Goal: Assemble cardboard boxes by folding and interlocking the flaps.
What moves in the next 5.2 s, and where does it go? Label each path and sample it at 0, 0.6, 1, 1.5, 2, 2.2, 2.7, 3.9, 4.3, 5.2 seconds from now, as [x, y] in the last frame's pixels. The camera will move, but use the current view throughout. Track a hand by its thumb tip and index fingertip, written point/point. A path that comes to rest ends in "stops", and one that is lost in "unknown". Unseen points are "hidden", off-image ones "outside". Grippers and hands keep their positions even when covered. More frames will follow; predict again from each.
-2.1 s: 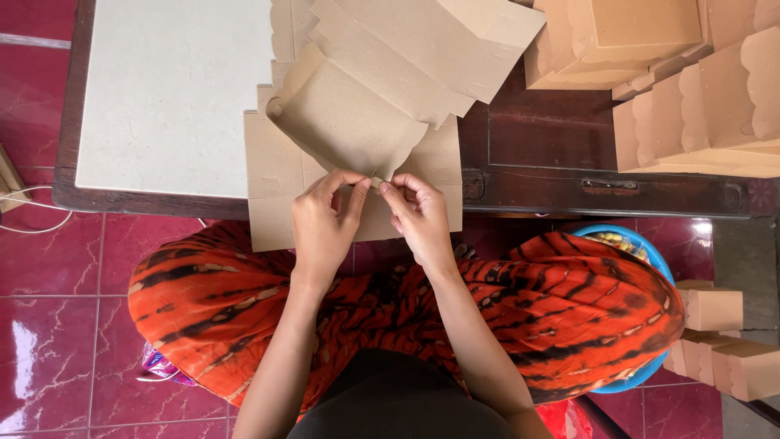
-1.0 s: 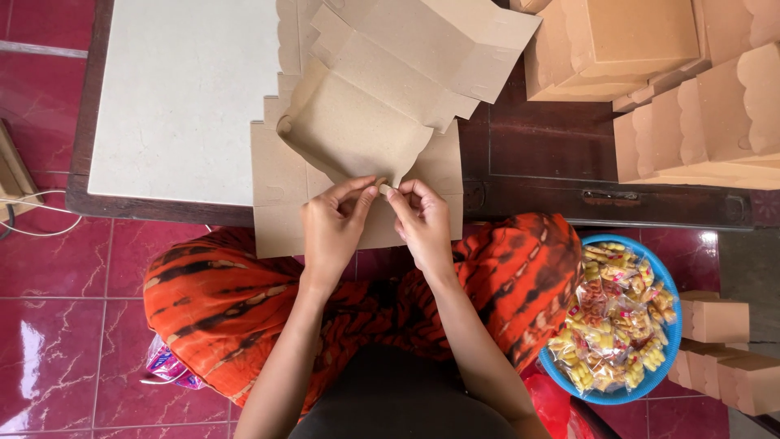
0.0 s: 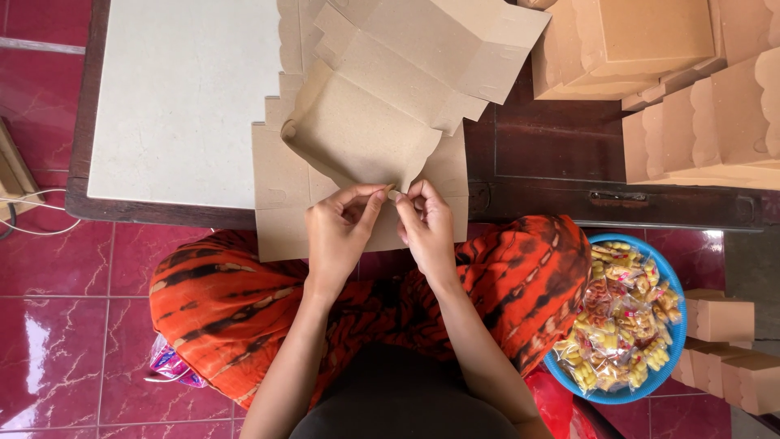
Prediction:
partly folded brown cardboard box: [394, 85] [395, 87] [396, 88] [395, 86] [396, 87] [397, 87] [395, 84] [392, 82] [398, 65] [379, 25]
left hand: [381, 195]/[389, 189] [385, 199]/[389, 192] [387, 201]/[394, 194] [380, 196]/[390, 190] [382, 200]/[391, 192] [383, 201]/[391, 195] [380, 199]/[387, 194] [390, 205]/[394, 185] [420, 150]/[424, 130] [369, 143]/[378, 109]
right hand: [399, 197]/[399, 206] [393, 195]/[400, 206] [394, 197]/[402, 210] [397, 194]/[403, 208] [396, 194]/[402, 207] [397, 194]/[401, 208] [398, 195]/[396, 207] [400, 195]/[391, 206] [470, 133]/[459, 143] [494, 112]/[491, 91]

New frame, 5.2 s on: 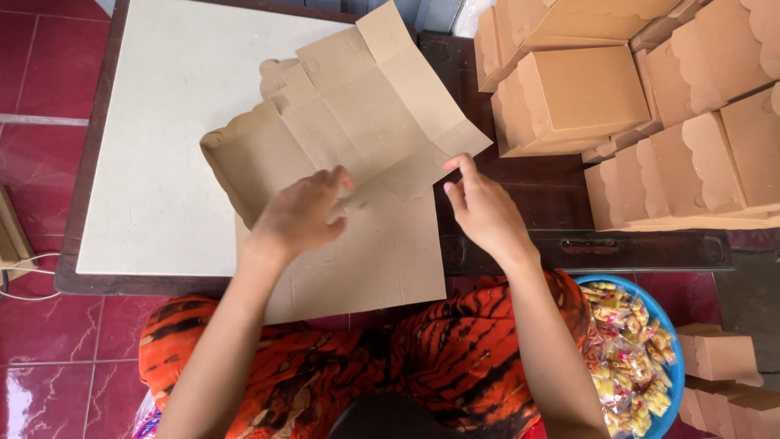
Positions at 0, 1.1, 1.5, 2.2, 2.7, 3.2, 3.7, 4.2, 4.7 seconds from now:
partly folded brown cardboard box: [341, 122] [334, 130] [333, 130] [327, 134] [330, 139] [339, 153] [346, 156] [349, 158] [354, 161]
left hand: [339, 220]/[346, 189] [352, 176]/[357, 169] [353, 173]/[361, 159] [365, 176]/[367, 156] [367, 177]/[374, 166] [371, 192]/[379, 180] [377, 191]/[385, 178] [386, 199]/[391, 187] [389, 201]/[393, 185]
right hand: [450, 189]/[446, 170] [415, 175]/[427, 168] [421, 158]/[435, 143] [391, 175]/[395, 178] [386, 181]/[388, 180] [390, 195]/[388, 193] [394, 196]/[396, 192] stops

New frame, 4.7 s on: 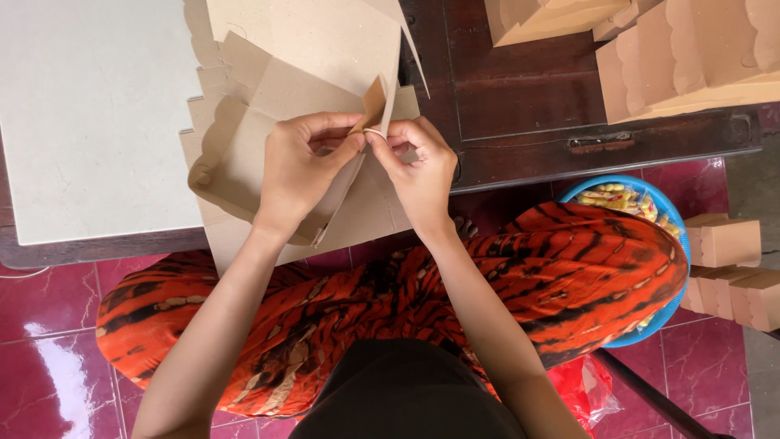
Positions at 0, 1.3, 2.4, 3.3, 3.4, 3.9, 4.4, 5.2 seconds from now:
partly folded brown cardboard box: [311, 91] [339, 92] [330, 91] [318, 86] [317, 85] [310, 87] [302, 89] [291, 89]
left hand: [363, 138]/[364, 117] [388, 139]/[391, 119] [378, 137]/[385, 117] [375, 128]/[376, 107] [372, 127]/[375, 107] [368, 126]/[372, 107] [365, 123]/[366, 103] [353, 126]/[357, 111]
right hand: [369, 134]/[374, 129] [399, 131]/[408, 139] [391, 131]/[404, 142] [391, 121]/[397, 127] [390, 120]/[398, 128] [388, 118]/[392, 121] [378, 113]/[378, 114] [371, 120]/[382, 126]

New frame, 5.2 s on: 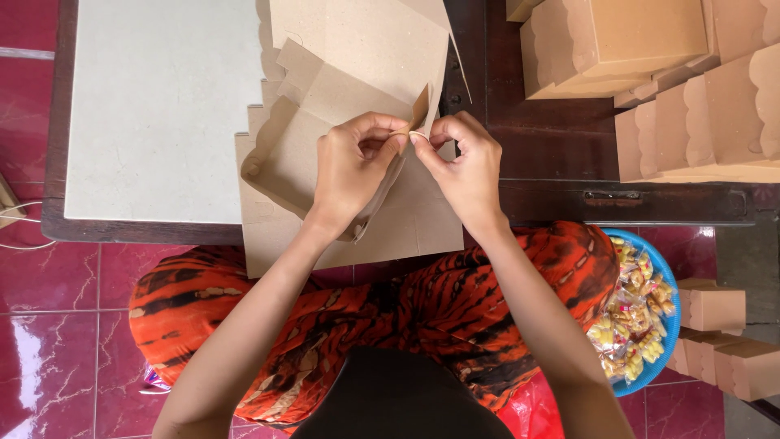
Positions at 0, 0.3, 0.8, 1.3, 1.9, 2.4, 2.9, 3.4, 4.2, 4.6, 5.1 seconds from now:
partly folded brown cardboard box: [351, 98] [347, 96] [345, 91] [345, 91] [345, 90] [346, 90] [338, 85] [335, 88] [319, 101] [322, 100] [363, 81]
left hand: [399, 138]/[405, 126] [397, 137]/[400, 125] [398, 136]/[402, 129] [399, 139]/[403, 131] [402, 134]/[406, 123] [400, 143]/[406, 129] [396, 135]/[400, 121] [399, 136]/[399, 113] [393, 125]/[383, 103] [386, 144]/[414, 88] [396, 149]/[450, 108]
right hand: [416, 135]/[426, 142] [408, 132]/[416, 136] [414, 135]/[426, 143] [410, 135]/[426, 148] [409, 136]/[426, 149] [410, 140]/[422, 149] [415, 135]/[420, 149] [408, 143]/[410, 149] [410, 165]/[388, 130] [439, 119]/[471, 77] [493, 103]/[477, 99]

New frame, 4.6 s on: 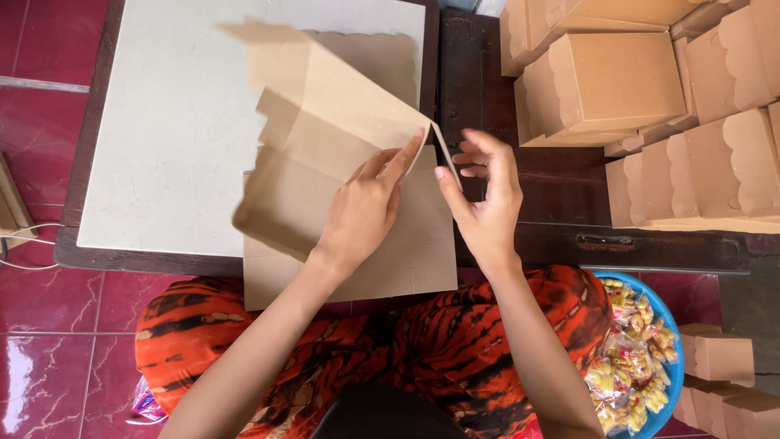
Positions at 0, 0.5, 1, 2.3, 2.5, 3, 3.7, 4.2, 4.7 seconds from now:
partly folded brown cardboard box: [331, 146] [370, 131] [375, 145] [372, 148] [371, 147] [371, 148] [340, 168] [346, 173] [351, 179]
left hand: [390, 186]/[417, 138] [399, 192]/[450, 157] [422, 185]/[445, 149] [389, 183]/[395, 183] [388, 179]/[394, 175] [387, 179]/[390, 177] [393, 177]/[399, 180] [416, 187]/[413, 181] [414, 189]/[417, 181]
right hand: [439, 167]/[470, 131] [489, 155]/[475, 150] [443, 179]/[463, 126] [463, 177]/[458, 139] [463, 177]/[458, 139] [460, 180]/[455, 143] [429, 199]/[431, 182] [429, 190]/[431, 175] [437, 190]/[435, 180]

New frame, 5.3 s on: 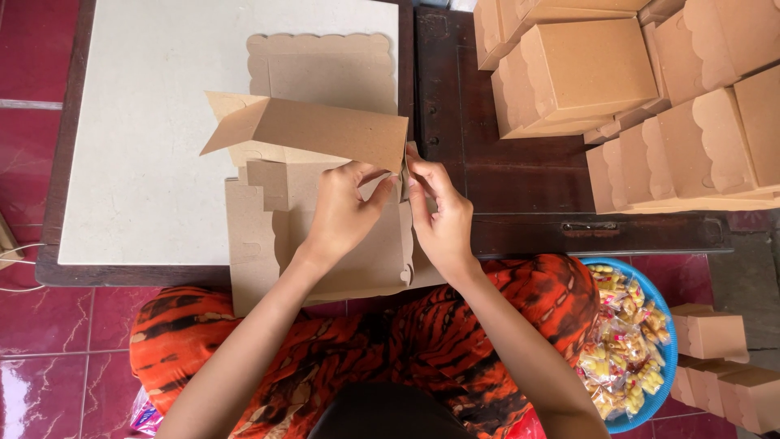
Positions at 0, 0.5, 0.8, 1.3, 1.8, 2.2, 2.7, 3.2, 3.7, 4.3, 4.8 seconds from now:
left hand: [383, 182]/[394, 159] [370, 173]/[385, 155] [376, 175]/[388, 163] [383, 177]/[385, 172] [397, 172]/[392, 180] [396, 173]/[389, 179] [394, 178]/[388, 181] [395, 182]/[388, 183] [398, 169]/[386, 163] [391, 176]/[391, 165] [390, 178]/[390, 179]
right hand: [414, 179]/[407, 169] [435, 170]/[430, 156] [418, 169]/[418, 161] [410, 165]/[417, 171] [411, 166]/[420, 173] [408, 166]/[416, 172] [408, 168]/[417, 177] [411, 169]/[418, 180] stops

